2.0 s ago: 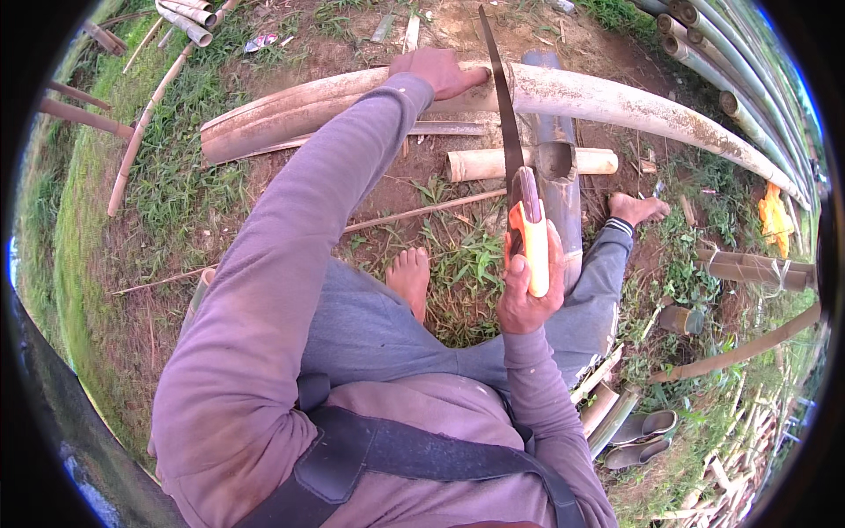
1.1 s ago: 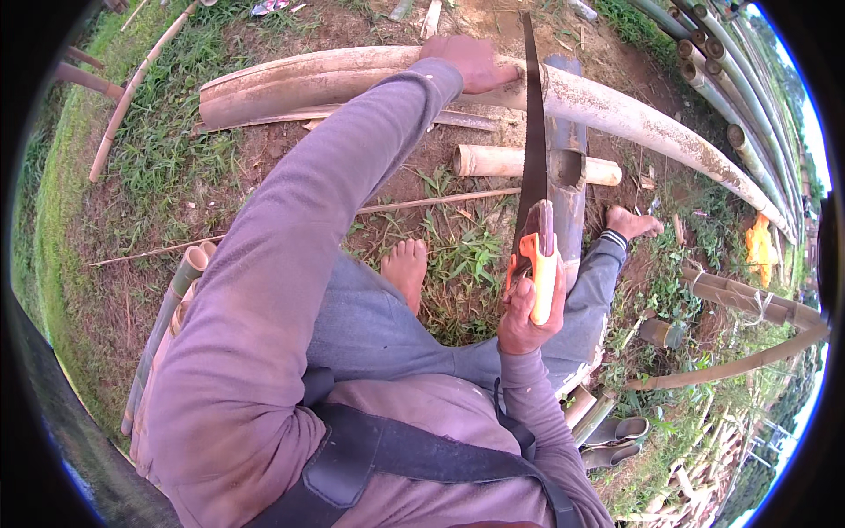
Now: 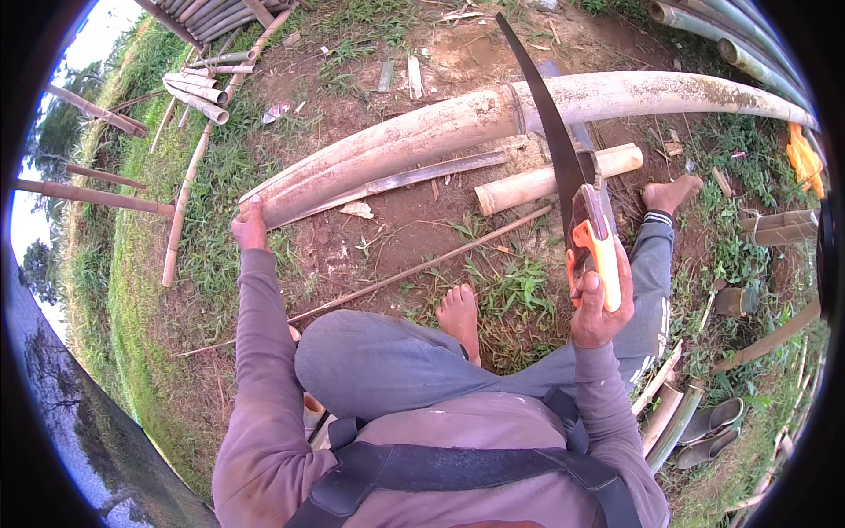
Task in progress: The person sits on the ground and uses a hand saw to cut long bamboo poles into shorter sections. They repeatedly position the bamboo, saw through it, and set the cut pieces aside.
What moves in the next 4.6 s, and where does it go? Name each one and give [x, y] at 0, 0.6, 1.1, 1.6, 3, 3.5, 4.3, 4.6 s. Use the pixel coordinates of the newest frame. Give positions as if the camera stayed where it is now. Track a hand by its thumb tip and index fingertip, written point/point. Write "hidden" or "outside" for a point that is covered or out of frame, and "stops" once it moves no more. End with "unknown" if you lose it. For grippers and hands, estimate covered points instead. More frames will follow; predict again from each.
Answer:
hand saw with orange handle: [574, 182] [532, 176] [535, 185] [521, 143] [506, 96] [537, 191] [542, 255] [539, 252]
long pale bamboo pole: [518, 107] [528, 83] [521, 83] [518, 87] [530, 90] [522, 92] [533, 160] [537, 158]
left hand: [257, 196]/[252, 206] [259, 175]/[245, 189] [367, 156]/[351, 101] [361, 164]/[350, 111] [372, 161]/[361, 115] [366, 165]/[356, 118] [390, 234]/[377, 193] [394, 231]/[379, 191]
right hand: [593, 274]/[612, 240] [553, 262]/[577, 228] [557, 272]/[580, 239] [539, 212]/[556, 184] [527, 160]/[541, 139] [553, 272]/[574, 243] [560, 328]/[579, 299] [560, 327]/[581, 295]

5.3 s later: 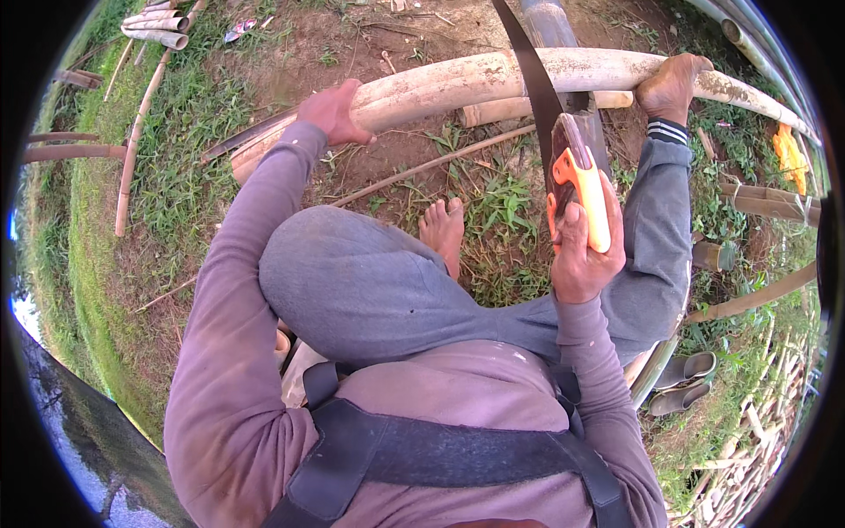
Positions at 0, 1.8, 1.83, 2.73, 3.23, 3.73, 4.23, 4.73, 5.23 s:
hand saw with orange handle: [552, 119] [523, 63] [522, 66] [526, 67] [528, 64] stops
right hand: [570, 207]/[596, 179] [542, 129]/[559, 109] [542, 136]/[558, 116] [546, 126]/[560, 105] [549, 127]/[561, 111] [552, 107]/[565, 102] [548, 120]/[556, 130] [546, 98]/[553, 106] [549, 112]/[554, 123]

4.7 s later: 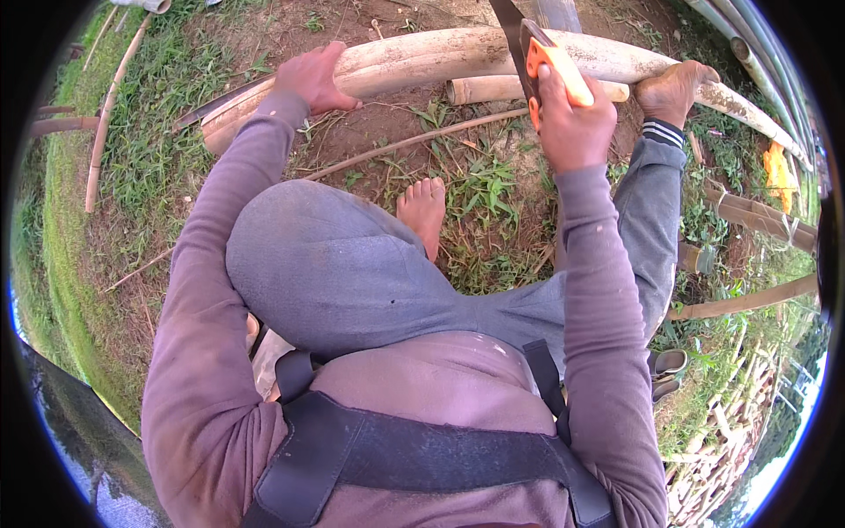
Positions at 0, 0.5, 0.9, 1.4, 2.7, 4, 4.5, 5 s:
hand saw with orange handle: [527, 37] [527, 40] [543, 132] [538, 127] [553, 144] [519, 61] stops
long pale bamboo pole: [537, 51] [538, 50] [534, 50] [535, 52] [528, 47] [524, 54] [515, 54] [512, 53]
left hand: [349, 103]/[337, 49] [349, 104]/[338, 48] [349, 102]/[337, 50] [347, 103]/[337, 46] [338, 109]/[333, 56] [351, 112]/[342, 57] [341, 113]/[324, 58] [294, 79]/[264, 62]
right hand: [546, 83]/[552, 93] [547, 98]/[550, 110] [559, 192]/[561, 197] [549, 176]/[551, 180] [578, 231]/[587, 219] [520, 134]/[536, 130] [503, 128]/[521, 129] [501, 126]/[516, 128]

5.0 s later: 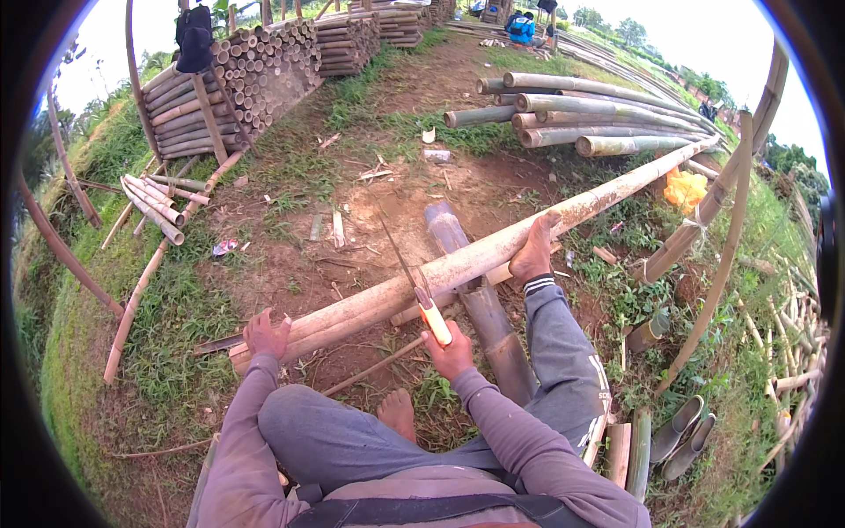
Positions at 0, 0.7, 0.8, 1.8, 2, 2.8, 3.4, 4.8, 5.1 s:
hand saw with orange handle: [417, 288] [416, 285] [417, 285] [420, 310] [440, 344] [428, 320] [457, 357] [419, 313] [423, 305]
long pale bamboo pole: [426, 280] [429, 279] [430, 282] [447, 289] [448, 287] [446, 283] [456, 284] [448, 284] [455, 282]
left hand: [287, 327]/[264, 313] [240, 337]/[228, 352] [238, 341]/[224, 353] [240, 353]/[235, 364] [240, 352]/[235, 363] [233, 354]/[229, 363] [236, 351]/[232, 360] [228, 358]/[226, 364] [232, 353]/[231, 360]
right hand: [421, 334]/[434, 332] [424, 331]/[433, 327] [424, 326]/[436, 322] [444, 344]/[451, 325] [468, 372]/[473, 351] [459, 350]/[463, 330] [480, 383]/[486, 362] [448, 344]/[453, 330] [444, 325]/[448, 313]

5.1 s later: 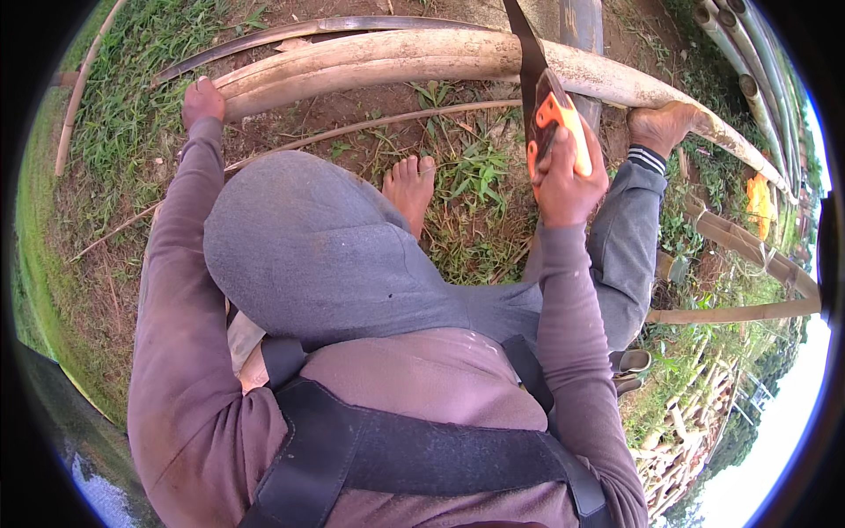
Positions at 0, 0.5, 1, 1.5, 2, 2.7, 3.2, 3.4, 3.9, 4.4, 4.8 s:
hand saw with orange handle: [540, 82] [538, 82] [537, 99] [538, 112] [541, 137] [532, 51] [530, 48] [544, 174] [540, 170] [537, 158] [525, 82]
right hand: [559, 130]/[566, 114] [560, 132]/[565, 117] [561, 153]/[574, 134] [560, 165]/[569, 147] [562, 192]/[560, 201] [544, 93]/[543, 104] [545, 89]/[543, 98] [557, 235]/[556, 231] [553, 234]/[552, 234] [550, 215]/[549, 214] [546, 143]/[543, 150]

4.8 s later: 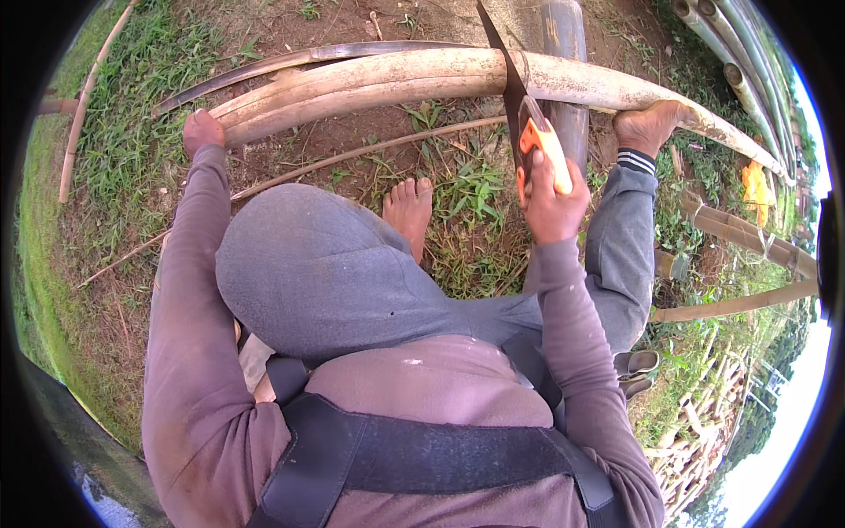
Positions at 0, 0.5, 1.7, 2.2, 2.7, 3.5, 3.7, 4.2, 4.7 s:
hand saw with orange handle: [520, 106] [524, 114] [543, 197] [540, 199] [548, 206] [524, 155] [544, 206] [536, 202] [536, 201]
long pale bamboo pole: [528, 74] [532, 77] [535, 83] [530, 81] [544, 90] [515, 79] [536, 86] stops
left hand: [205, 99]/[208, 106] [204, 105]/[207, 113] [205, 108]/[207, 114] [204, 110]/[204, 116] [201, 114]/[201, 121] [200, 119]/[197, 126] [204, 109]/[206, 116] stops
right hand: [541, 164]/[539, 171] [545, 168]/[544, 177] [557, 249]/[555, 251] [555, 261]/[554, 257] [550, 252]/[549, 252] [525, 171]/[525, 175] [549, 225]/[546, 230] [546, 253]/[544, 256] [539, 261]/[540, 264]

